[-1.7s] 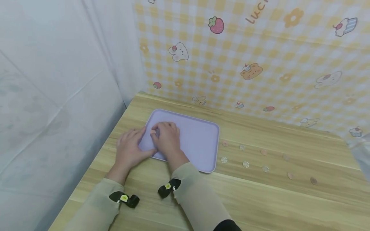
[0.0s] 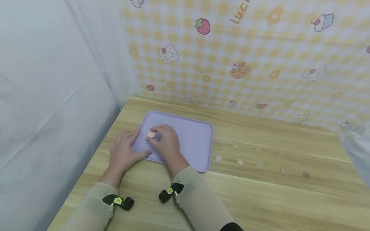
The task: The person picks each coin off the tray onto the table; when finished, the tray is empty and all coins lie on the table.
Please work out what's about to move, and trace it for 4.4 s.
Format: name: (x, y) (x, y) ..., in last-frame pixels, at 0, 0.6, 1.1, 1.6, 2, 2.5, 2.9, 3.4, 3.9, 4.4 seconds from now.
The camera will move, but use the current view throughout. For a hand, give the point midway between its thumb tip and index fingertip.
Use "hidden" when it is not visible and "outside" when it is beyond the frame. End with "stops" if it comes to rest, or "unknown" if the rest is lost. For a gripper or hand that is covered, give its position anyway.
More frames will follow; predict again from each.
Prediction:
copper coin: (151, 135) (166, 138) (179, 141) (214, 140) (245, 142) (287, 151) (304, 154) (303, 154) hidden hidden
right hand: (145, 134) (160, 138) (174, 141) (211, 139) (243, 141) (285, 150) (301, 152) stops

